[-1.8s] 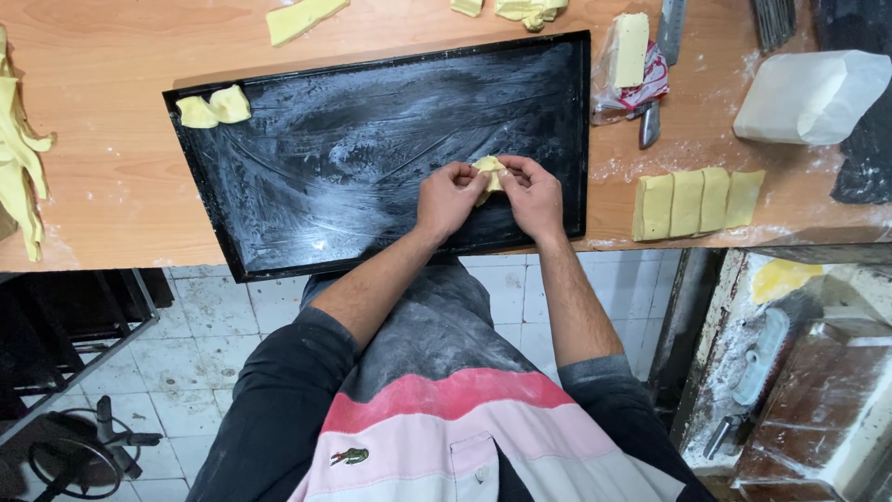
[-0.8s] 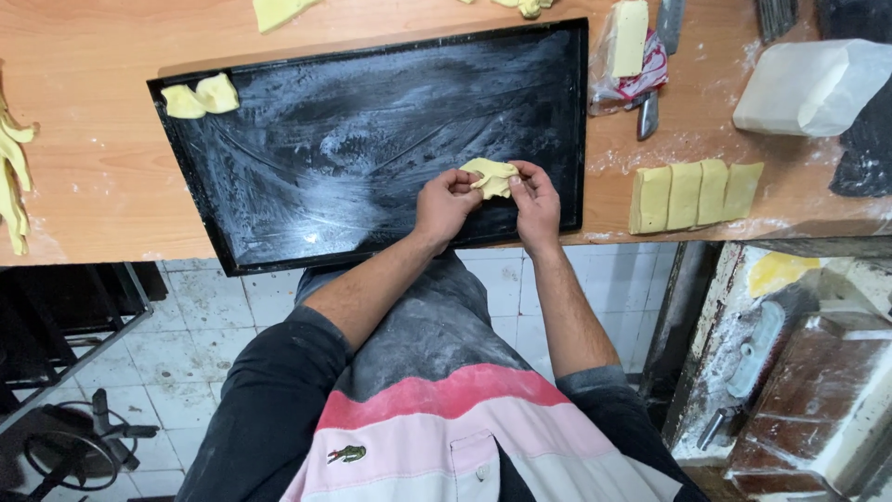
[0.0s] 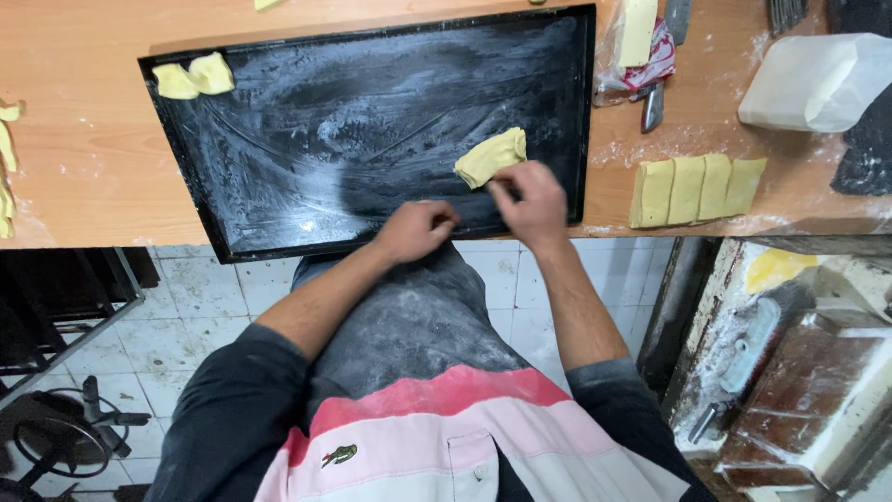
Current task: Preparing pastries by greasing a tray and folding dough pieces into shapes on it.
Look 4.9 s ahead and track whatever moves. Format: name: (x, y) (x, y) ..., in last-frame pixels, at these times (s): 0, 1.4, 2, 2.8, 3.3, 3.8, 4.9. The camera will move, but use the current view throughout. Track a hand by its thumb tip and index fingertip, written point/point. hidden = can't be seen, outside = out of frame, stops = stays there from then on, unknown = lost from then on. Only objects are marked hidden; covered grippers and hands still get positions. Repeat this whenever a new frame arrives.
yellow dough strip: (491, 158) (485, 152) (488, 156) (501, 161) (490, 157) (596, 141) (261, 202)
yellow dough strip: hidden hidden hidden hidden hidden (494, 154) (545, 147)
left hand: (448, 225)/(453, 217) (466, 177)/(462, 166) (468, 174)/(463, 167) (473, 183)/(466, 162) (460, 195)/(490, 168) (463, 197)/(479, 175) (277, 224)/(236, 148)
right hand: (498, 180)/(507, 168) (476, 181)/(472, 163) (501, 172)/(503, 164) (541, 165)/(547, 158) (490, 183)/(506, 162) (623, 144)/(619, 131) (356, 191)/(354, 173)

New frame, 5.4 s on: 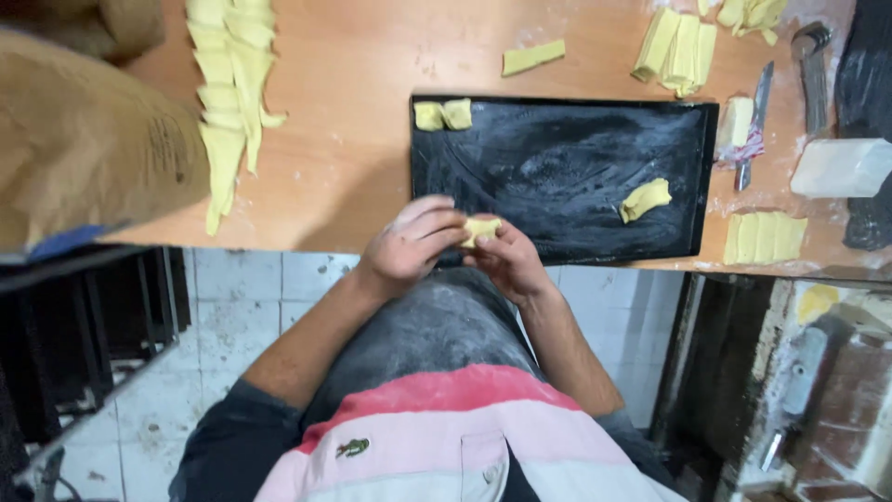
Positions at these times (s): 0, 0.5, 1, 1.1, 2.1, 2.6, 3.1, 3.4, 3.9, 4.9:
yellow dough strip: (479, 229) (451, 225) (456, 136) (453, 132) (447, 124) (415, 138) stops
yellow dough strip: (645, 199) (645, 199) (645, 199) (645, 199) (645, 199) (660, 203) (634, 202) (693, 196) (601, 196) (435, 159)
yellow dough strip: hidden hidden hidden hidden hidden hidden (628, 205) (644, 193) (634, 185) (634, 185)
left hand: (449, 246)/(464, 224) (441, 233)/(441, 221) (439, 137)/(432, 127) (439, 138)/(430, 128) (428, 166)/(434, 133) (471, 217)/(478, 202) (621, 223)/(611, 200) (621, 202)/(623, 182) (593, 213)/(606, 192) (416, 162)/(415, 147)
right hand: (482, 236)/(472, 218) (456, 241)/(457, 227) (461, 137)/(463, 128) (457, 140)/(461, 127) (461, 156)/(454, 130) (629, 213)/(641, 215) (657, 204)/(650, 201) (753, 199)/(724, 191) (617, 190)/(613, 178) (437, 165)/(449, 151)

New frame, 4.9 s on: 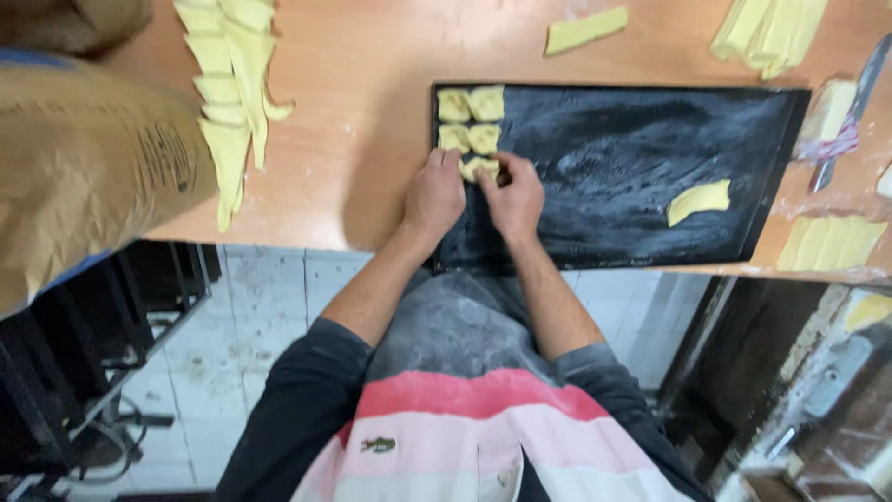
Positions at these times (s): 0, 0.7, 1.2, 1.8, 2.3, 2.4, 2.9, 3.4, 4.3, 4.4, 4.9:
yellow dough strip: (477, 169) (463, 175) (466, 170) (450, 190) stops
yellow dough strip: (698, 201) (698, 201) (698, 201) (669, 205) (545, 282) (516, 290) (453, 220) (463, 216) (455, 212) (452, 207) (439, 225)
left hand: (456, 171)/(456, 155) (449, 189)/(455, 174) (441, 202)/(454, 172) (497, 293)/(502, 277) (532, 305)/(543, 290) (508, 306)/(512, 289) (448, 227)/(436, 204) (442, 210)/(439, 207) (445, 239)/(444, 216) (442, 238)/(444, 217) (457, 274)/(465, 258)
right hand: (478, 177)/(493, 162) (481, 177)/(501, 163) (482, 197)/(484, 168) (670, 211)/(689, 204) (551, 281)/(548, 257) (524, 289)/(518, 258) (460, 230)/(468, 213) (470, 221)/(478, 202) (473, 241)/(471, 219) (470, 238)/(468, 215) (724, 269)/(723, 267)

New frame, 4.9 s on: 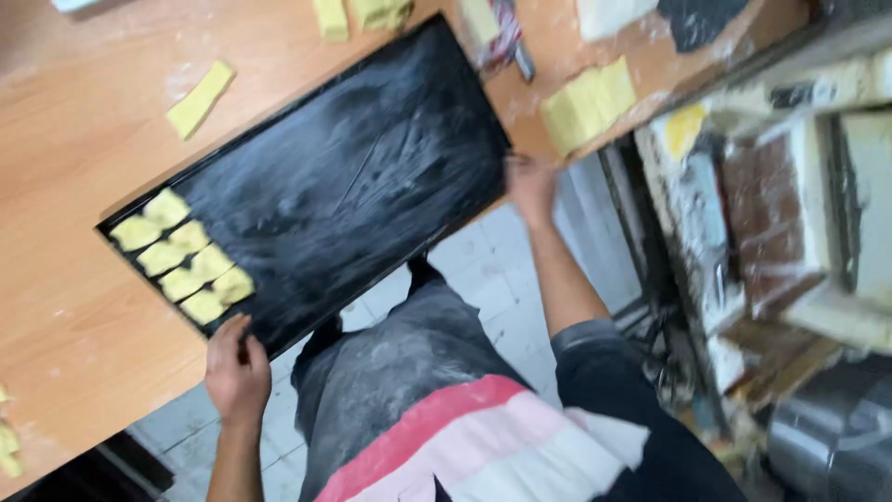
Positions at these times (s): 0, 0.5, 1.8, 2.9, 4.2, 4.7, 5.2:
yellow dough strip: (562, 123) (554, 103) (342, 248) (258, 372) (252, 338) stops
yellow dough strip: hidden hidden (385, 210) (383, 232) (383, 232) (383, 232) (395, 207)
left hand: (253, 335)/(247, 317) (422, 259)/(420, 243) (315, 269)/(320, 256) (268, 381)/(264, 368) (243, 348)/(237, 347) (256, 358)/(245, 337) (287, 344)/(281, 329)
right hand: (514, 156)/(515, 154) (560, 108)/(570, 120) (400, 214)/(391, 188) (285, 363)/(280, 338) (275, 319)/(282, 301) (275, 342)/(255, 329) (380, 219)/(403, 202)

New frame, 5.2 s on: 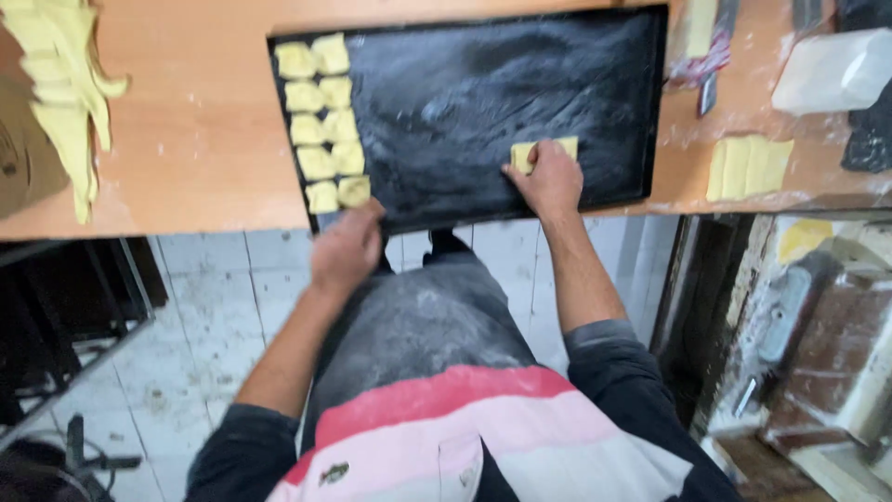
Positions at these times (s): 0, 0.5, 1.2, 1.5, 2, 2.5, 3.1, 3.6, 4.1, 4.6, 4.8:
yellow dough strip: (544, 153) (561, 154) (553, 158) (646, 160) (457, 229) (372, 242) (369, 238) (360, 231) (339, 236) stops
left hand: (375, 229)/(377, 214) (523, 171)/(510, 160) (521, 167)/(517, 155) (521, 165)/(512, 137) (443, 250)/(438, 234) (357, 237)/(360, 232) (351, 244)/(342, 246) (353, 263)/(349, 244) (430, 241)/(427, 233) (528, 166)/(522, 164) (534, 165)/(534, 160)
right hand: (506, 168)/(535, 163) (550, 157)/(551, 157) (564, 161)/(569, 154) (676, 162)/(653, 152) (464, 229)/(460, 206) (376, 250)/(380, 228) (381, 234)/(390, 223) (365, 257)/(365, 239) (514, 173)/(533, 161) (549, 171)/(553, 160) (559, 167)/(558, 158)

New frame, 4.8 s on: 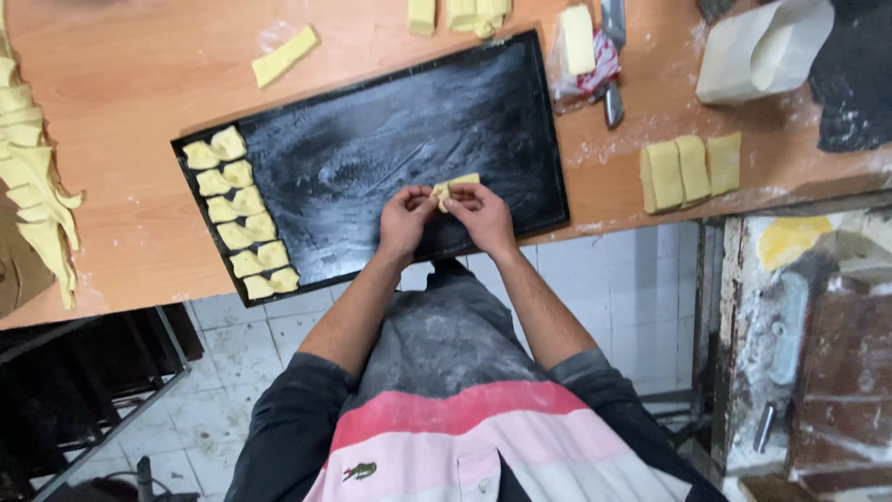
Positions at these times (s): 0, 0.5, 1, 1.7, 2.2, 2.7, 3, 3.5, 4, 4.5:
yellow dough strip: (454, 187) (456, 185) (483, 189) (428, 218) (322, 224) (260, 171) (250, 185) (230, 136) (231, 114) (234, 122)
yellow dough strip: hidden hidden (426, 189) (408, 180) stops
left hand: (434, 199)/(434, 193) (434, 191)/(433, 183) (417, 194)/(408, 177) (414, 227)/(422, 202) (294, 245)/(304, 219) (284, 218)/(280, 174) (265, 235)/(266, 182) (245, 148)/(244, 135) (241, 139)/(235, 126) (324, 190)/(325, 165)
right hand: (449, 201)/(453, 190) (482, 179)/(477, 177) (517, 183)/(506, 182) (461, 219)/(455, 204) (385, 226)/(380, 210) (301, 192)/(312, 167) (286, 200)/(305, 170) (281, 144)/(274, 127) (280, 127)/(273, 110) (416, 189)/(428, 172)

